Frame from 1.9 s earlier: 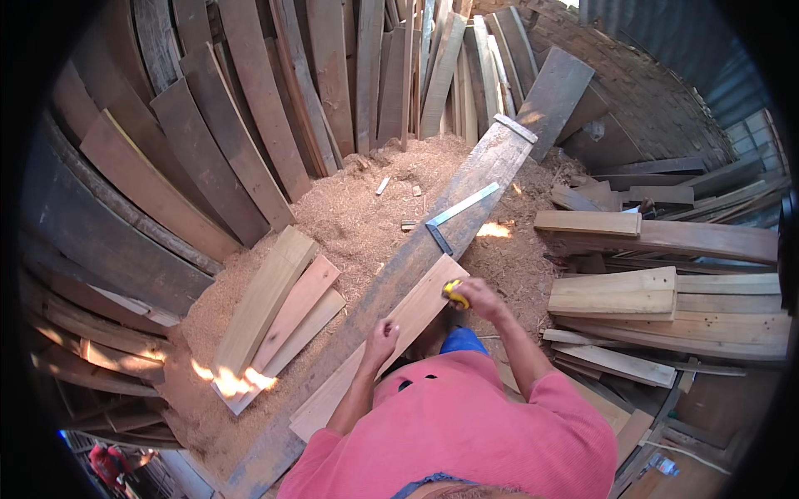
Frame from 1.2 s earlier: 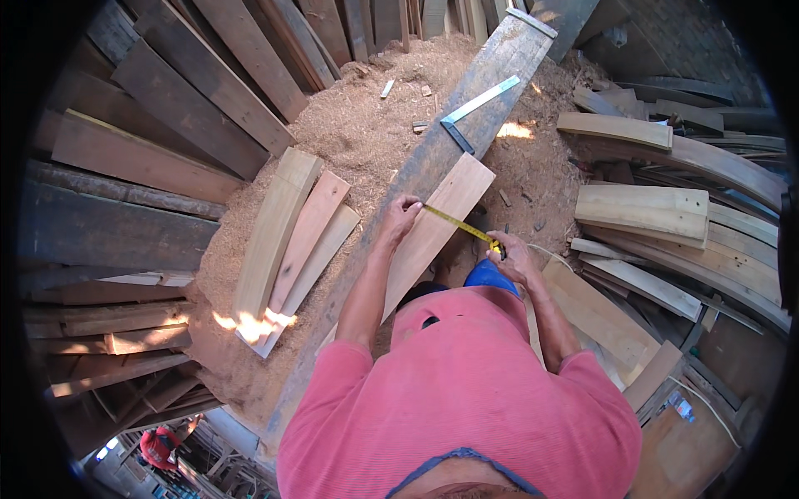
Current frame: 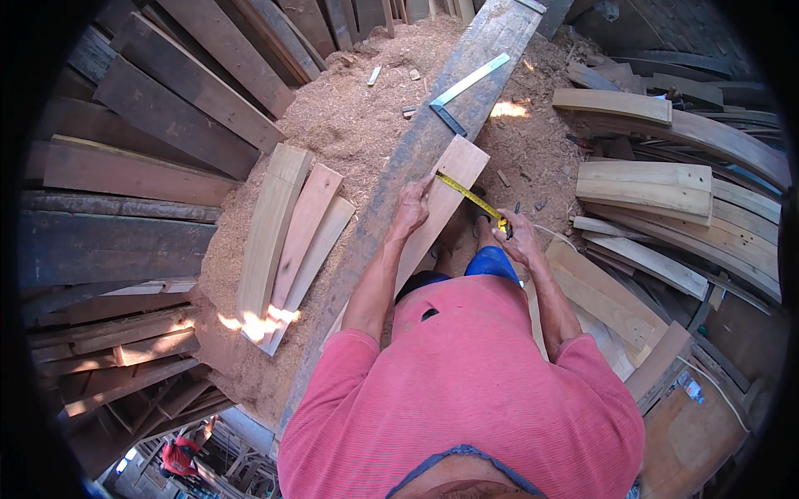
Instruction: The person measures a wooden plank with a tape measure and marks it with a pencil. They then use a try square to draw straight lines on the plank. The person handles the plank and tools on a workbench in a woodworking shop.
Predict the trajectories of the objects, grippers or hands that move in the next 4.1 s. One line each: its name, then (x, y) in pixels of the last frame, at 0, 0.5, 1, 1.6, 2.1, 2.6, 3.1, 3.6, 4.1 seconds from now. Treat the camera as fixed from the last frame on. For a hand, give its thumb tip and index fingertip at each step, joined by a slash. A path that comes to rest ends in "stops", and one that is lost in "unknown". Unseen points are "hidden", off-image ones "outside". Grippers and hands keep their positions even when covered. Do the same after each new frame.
yellow and black tape measure: (504, 226) (495, 195) (391, 193) (330, 303) (320, 310) (324, 307) (412, 150) (438, 141) (436, 146)
dark pencil: (517, 208) (450, 193) (372, 179) (306, 320) (301, 322) (303, 317) (396, 149) (437, 129) hidden
light planed wooden plank: (416, 241) (416, 241) (416, 241) (416, 241) (416, 241) (416, 241) (416, 241) (404, 254) (396, 258)
left hand: (423, 196)/(431, 176) (425, 236)/(406, 211) (393, 289)/(364, 315) (373, 337)/(373, 341) (364, 342)/(367, 339) (364, 342)/(366, 345) (408, 282)/(378, 265) (400, 290)/(370, 263) (398, 293)/(374, 266)
right hand: (495, 232)/(500, 211) (490, 203)/(488, 182) (397, 198)/(380, 197) (322, 313)/(322, 322) (312, 314)/(317, 324) (321, 311)/(317, 322) (409, 165)/(399, 146) (444, 151)/(438, 131) (459, 168)/(457, 139)

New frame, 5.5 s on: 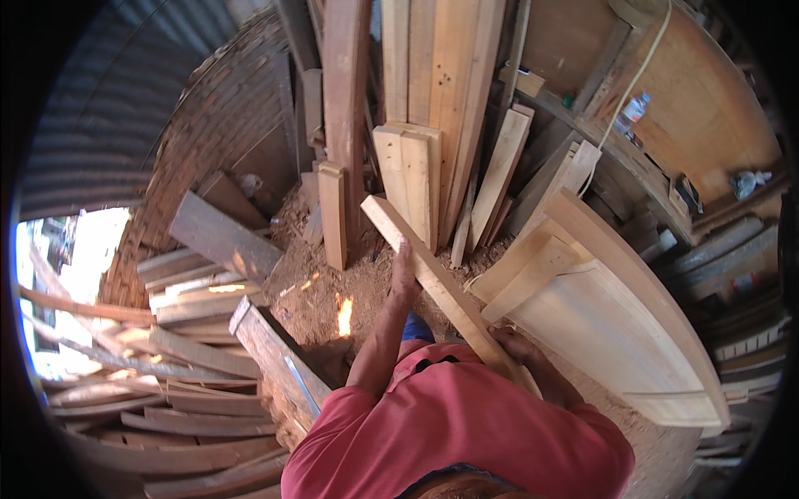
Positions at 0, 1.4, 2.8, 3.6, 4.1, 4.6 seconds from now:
light planed wooden plank: (447, 293) (470, 226) (451, 223) (455, 217) (450, 214) (447, 210)
left hand: (401, 238)/(415, 239) (479, 149)/(487, 145) (474, 157)/(481, 160) (479, 151)/(492, 144) stops
right hand: (486, 330)/(481, 337) (465, 263)/(460, 268) (443, 231)/(437, 246) (442, 256)/(432, 271) (436, 250)/(429, 266) (426, 245)/(422, 257)

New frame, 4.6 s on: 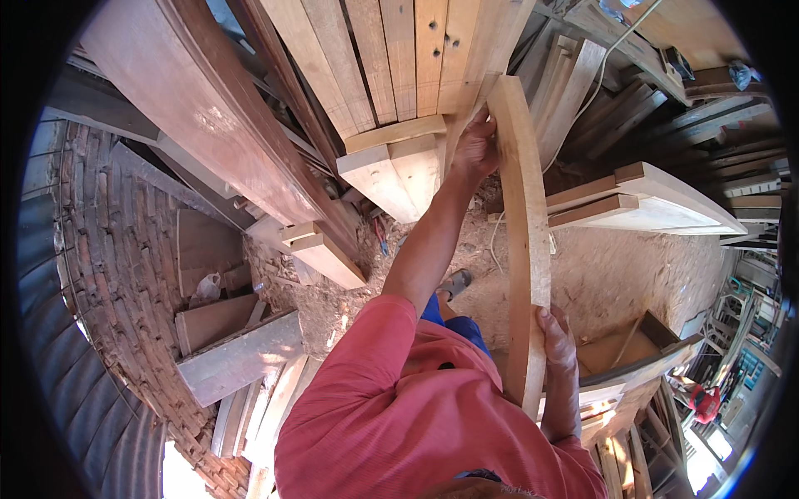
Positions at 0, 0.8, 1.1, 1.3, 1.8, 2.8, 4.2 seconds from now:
light planed wooden plank: (528, 243) (527, 244) (526, 244) (527, 245) (528, 242) (509, 234) (534, 230)
left hand: (498, 117)/(500, 96) (495, 118)/(499, 97) (496, 114)/(502, 99) (496, 130)/(496, 117) (495, 120)/(491, 107) (495, 107)/(487, 98) (498, 121)/(515, 119)
right hand: (540, 309)/(524, 304) (540, 309)/(522, 306) (540, 310)/(523, 306) (541, 309)/(525, 307) (543, 309)/(526, 307) (521, 318)/(515, 290) (557, 324)/(540, 318)

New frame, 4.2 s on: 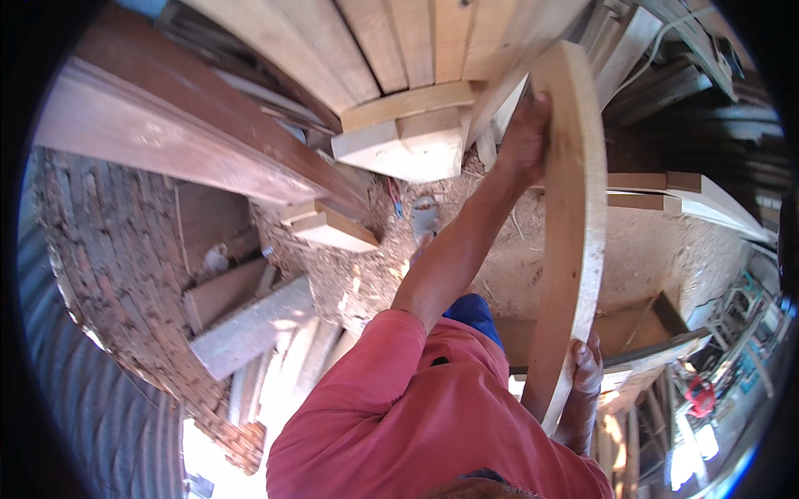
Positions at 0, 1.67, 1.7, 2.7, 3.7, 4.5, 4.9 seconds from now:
light planed wooden plank: (572, 237) (577, 222) (576, 223) (553, 227) (554, 233) (569, 281) (628, 376)
left hand: (541, 94)/(561, 92) (568, 98)/(552, 66) (566, 98)/(551, 66) (550, 95)/(543, 63) (553, 95)/(549, 67) (545, 115)/(558, 112) (559, 278)/(560, 270)
right hand: (580, 346)/(561, 326) (607, 336)/(595, 310) (607, 336)/(595, 310) (580, 339)/(568, 339) (583, 343)/(578, 354) (577, 328)/(556, 319) (565, 346)/(554, 331)

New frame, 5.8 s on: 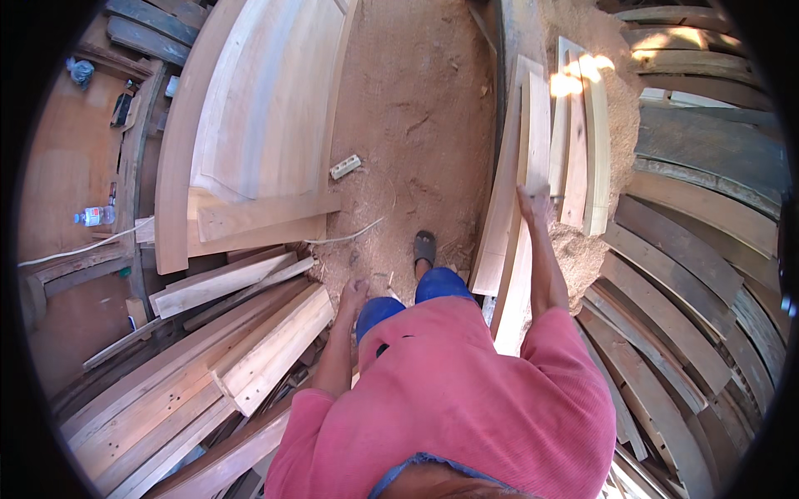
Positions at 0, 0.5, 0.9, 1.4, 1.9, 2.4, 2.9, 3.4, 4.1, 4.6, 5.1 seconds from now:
yellow and black tape measure: hidden hidden hidden hidden (535, 283) (464, 201) (323, 308) (284, 337) (260, 334) (226, 339) (214, 331)
dark pencil: hidden hidden (518, 309) (529, 267) (555, 287) (488, 187) (310, 265) (277, 319) (241, 317) (219, 315) (221, 308)
light planed wooden plank: (529, 212) (513, 185) stops
left hand: (366, 281)/(364, 278) (365, 293)/(362, 291) (355, 280)/(352, 278) (338, 282)/(334, 279) (343, 282)/(341, 279) (402, 228)/(397, 219) (336, 306)/(308, 295) (289, 352)/(276, 333) (263, 340)/(254, 329) (211, 362)/(208, 359) (155, 368)/(154, 365)
right hand: (516, 187)/(550, 183) (534, 221)/(550, 224) (501, 311)/(526, 300) (517, 291)/(521, 263) (523, 289)/(544, 284) (456, 214)/(460, 195) (318, 302)/(316, 284) (286, 344)/(284, 332) (257, 339)/(256, 332) (229, 343)/(231, 331) (220, 330)/(227, 323)

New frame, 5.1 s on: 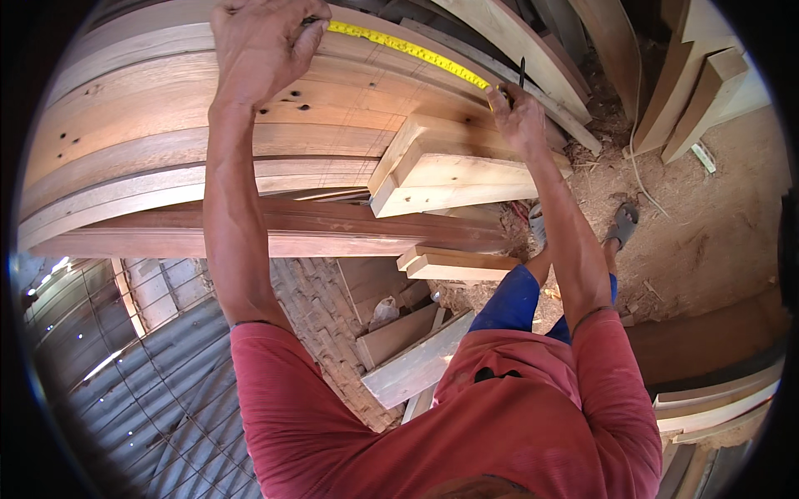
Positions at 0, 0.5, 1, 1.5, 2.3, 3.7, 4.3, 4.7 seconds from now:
right hand: (487, 90)/(497, 94) (474, 84)/(484, 88) (475, 84)/(483, 88) (472, 85)/(484, 90) stops

